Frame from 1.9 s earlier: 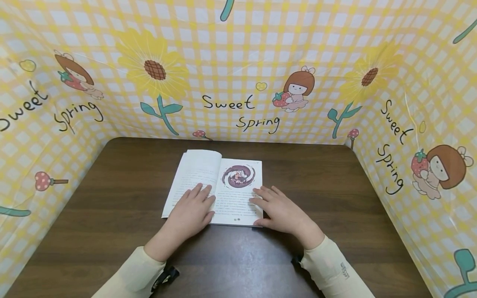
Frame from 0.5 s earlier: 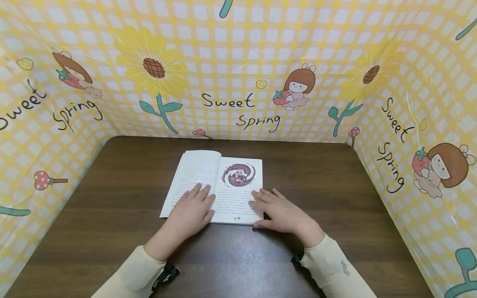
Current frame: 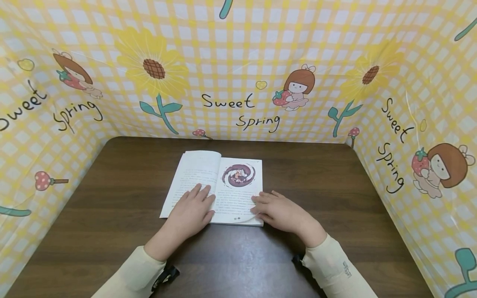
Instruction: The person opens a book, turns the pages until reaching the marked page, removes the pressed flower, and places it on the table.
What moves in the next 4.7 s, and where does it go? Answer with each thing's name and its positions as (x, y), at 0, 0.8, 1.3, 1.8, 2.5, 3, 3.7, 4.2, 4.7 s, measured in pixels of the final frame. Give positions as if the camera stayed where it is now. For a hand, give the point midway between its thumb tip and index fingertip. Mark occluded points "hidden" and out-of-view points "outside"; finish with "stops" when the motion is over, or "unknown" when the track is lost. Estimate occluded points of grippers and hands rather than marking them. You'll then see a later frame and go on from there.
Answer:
right hand: (247, 213) (246, 207) (249, 197) (251, 189) (250, 195) (248, 199) (244, 207) (244, 213) (245, 213)

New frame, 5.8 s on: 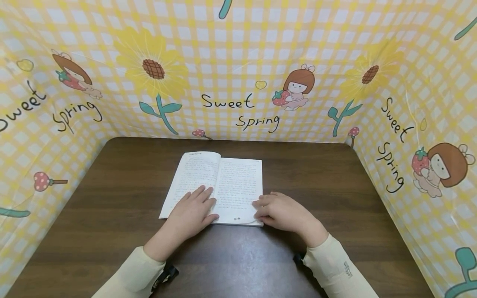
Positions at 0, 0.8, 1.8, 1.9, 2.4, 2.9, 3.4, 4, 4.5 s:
left hand: (209, 208) (211, 212) (209, 203) (209, 199) (210, 197) (211, 207) (208, 206) stops
right hand: (251, 218) (249, 210) (251, 196) (251, 196) (251, 198) (247, 204) (246, 209) (245, 210) (244, 213)

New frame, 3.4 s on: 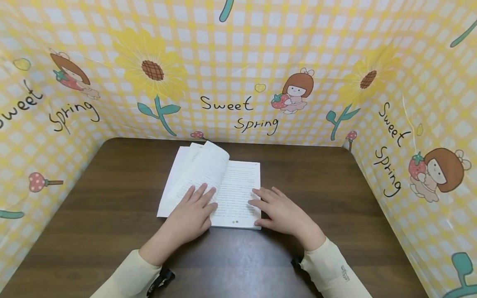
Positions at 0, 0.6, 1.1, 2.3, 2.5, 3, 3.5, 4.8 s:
right hand: (244, 212) (243, 212) (243, 216) (243, 217) (244, 217) (248, 220) (248, 216) (247, 194)

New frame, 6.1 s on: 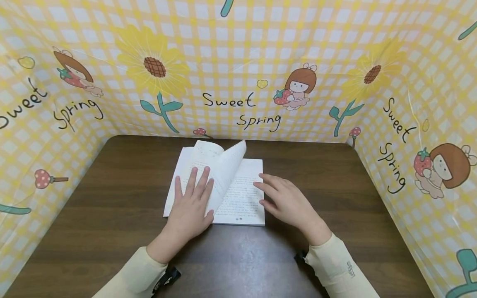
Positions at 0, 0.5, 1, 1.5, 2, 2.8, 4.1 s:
left hand: (206, 195) (212, 200) (208, 203) (207, 203) (207, 203) (209, 205) (215, 209)
right hand: (250, 192) (250, 193) (250, 194) (246, 199) (242, 211) (245, 213) (252, 211)

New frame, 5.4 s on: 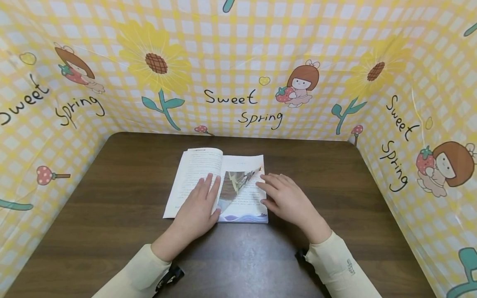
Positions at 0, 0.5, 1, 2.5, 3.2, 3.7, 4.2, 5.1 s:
left hand: (212, 193) (213, 193) (214, 198) (213, 203) (214, 204) unknown
right hand: (251, 191) (252, 195) (251, 197) (249, 200) (246, 212) (246, 212) (248, 212) (255, 210)

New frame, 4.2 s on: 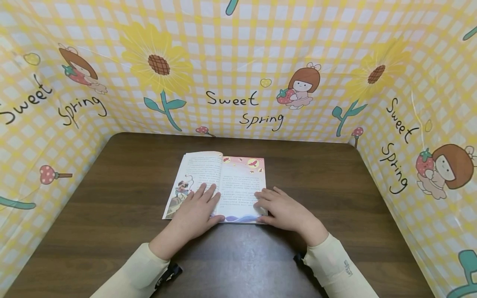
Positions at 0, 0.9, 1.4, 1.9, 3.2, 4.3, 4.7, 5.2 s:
right hand: (249, 213) (256, 211) (253, 202) (253, 193) (254, 200) stops

